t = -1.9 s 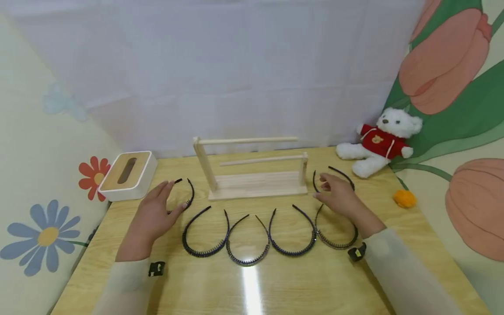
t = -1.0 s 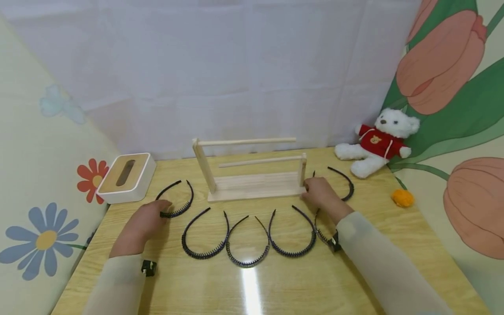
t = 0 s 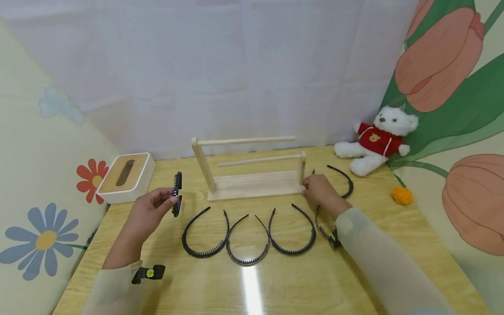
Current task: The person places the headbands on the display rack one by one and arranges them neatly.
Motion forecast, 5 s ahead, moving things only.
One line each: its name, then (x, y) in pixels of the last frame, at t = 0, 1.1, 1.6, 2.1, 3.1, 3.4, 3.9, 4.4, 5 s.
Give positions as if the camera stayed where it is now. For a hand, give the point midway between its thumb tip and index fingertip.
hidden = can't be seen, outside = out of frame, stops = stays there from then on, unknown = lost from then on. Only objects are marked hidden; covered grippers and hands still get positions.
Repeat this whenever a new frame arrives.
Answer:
black beaded headband: (177, 191) (146, 128) (175, 121) (207, 142) (222, 149) (223, 151) stops
left hand: (163, 194) (130, 123) (159, 111) (188, 132) (203, 143) (204, 145) (203, 146) (202, 146) (199, 157)

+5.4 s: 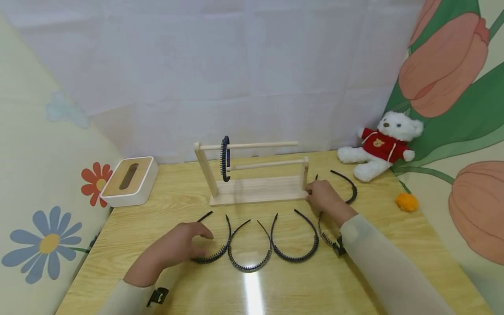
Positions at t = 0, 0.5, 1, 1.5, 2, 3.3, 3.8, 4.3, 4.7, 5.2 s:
black beaded headband: (208, 260) (187, 248) (158, 196) (150, 164) (144, 124) (211, 159) stops
left hand: (197, 244) (168, 248) (148, 188) (135, 153) (128, 117) (193, 152) (194, 152) (185, 164) (195, 193) (201, 193)

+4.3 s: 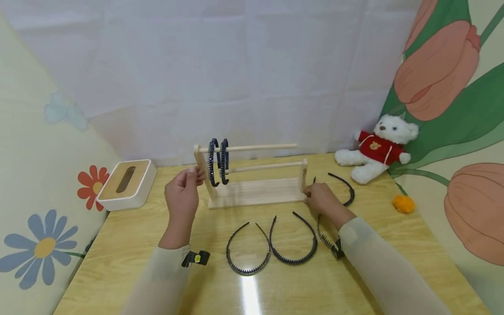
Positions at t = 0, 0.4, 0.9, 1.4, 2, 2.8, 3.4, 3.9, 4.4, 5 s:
blue rhinestone headband: (248, 273) (248, 273) (248, 273) (248, 273) (248, 273) (267, 198) (326, 144) (311, 139) (305, 151) (260, 157)
left hand: (184, 166) (193, 196) (199, 196) stops
right hand: (291, 197) (290, 197) (291, 197) (291, 198) (248, 255) (260, 212) (310, 148) (294, 143) (288, 155) (241, 161)

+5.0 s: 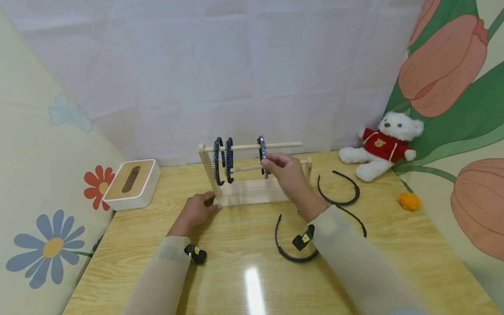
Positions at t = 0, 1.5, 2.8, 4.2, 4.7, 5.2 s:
blue rhinestone headband: (264, 156) (245, 161) stops
black beaded headband: (298, 260) (298, 260) (292, 258) (323, 141) (291, 152) (262, 157)
right hand: (246, 160) (229, 162) (289, 255) (309, 134) (275, 146) (246, 151)

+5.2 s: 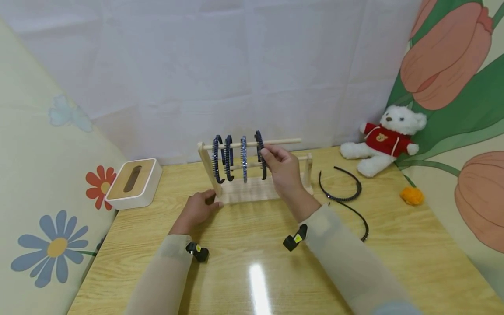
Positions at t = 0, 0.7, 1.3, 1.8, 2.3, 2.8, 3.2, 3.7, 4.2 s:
champagne rhinestone headband: (365, 228) (365, 228) (365, 228) (365, 228) (348, 244) (309, 229) (328, 199) (343, 142) (321, 136)
right hand: (246, 148) (244, 148) (250, 151) (297, 198) (338, 247) (299, 241) (311, 192) (323, 132) (307, 124)

